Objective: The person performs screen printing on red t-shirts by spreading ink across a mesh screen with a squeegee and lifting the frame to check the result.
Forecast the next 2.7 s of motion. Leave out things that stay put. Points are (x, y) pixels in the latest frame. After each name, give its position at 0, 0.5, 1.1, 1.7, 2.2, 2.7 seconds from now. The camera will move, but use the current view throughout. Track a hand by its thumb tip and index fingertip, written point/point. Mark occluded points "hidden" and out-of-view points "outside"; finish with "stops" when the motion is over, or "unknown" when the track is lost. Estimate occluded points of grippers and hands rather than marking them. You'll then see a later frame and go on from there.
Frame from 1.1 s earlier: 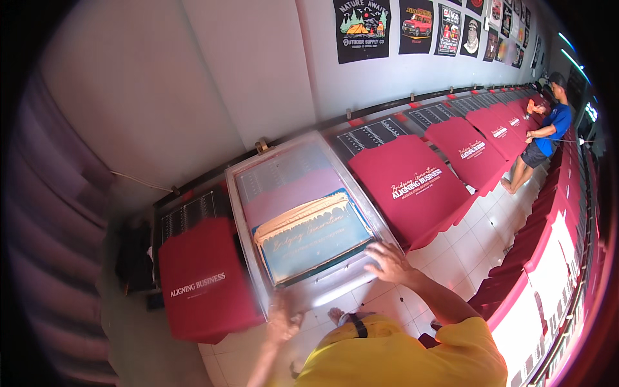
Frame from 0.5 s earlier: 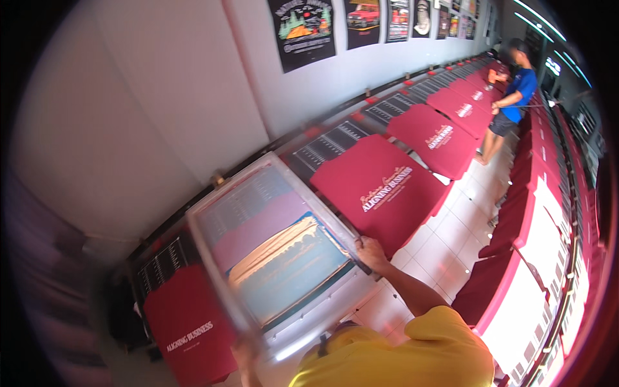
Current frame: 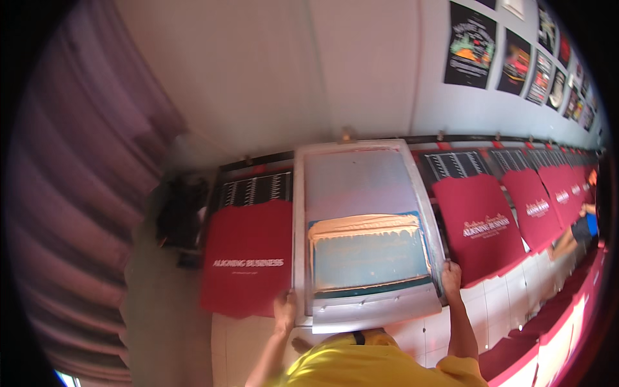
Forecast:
screen printing frame with orange ink: (364, 230) (274, 248) (255, 241) (255, 240) (242, 242) (242, 242)
left hand: (291, 291)/(293, 294) (216, 299)/(221, 300) (205, 286)/(210, 287) (208, 285)/(211, 287) (195, 291)/(200, 295) (254, 323)/(266, 328)
right hand: (446, 262)/(444, 264) (365, 280)/(363, 283) (336, 276)/(335, 277) (330, 277)/(331, 280) (292, 292)/(297, 280) (264, 308)/(260, 298)

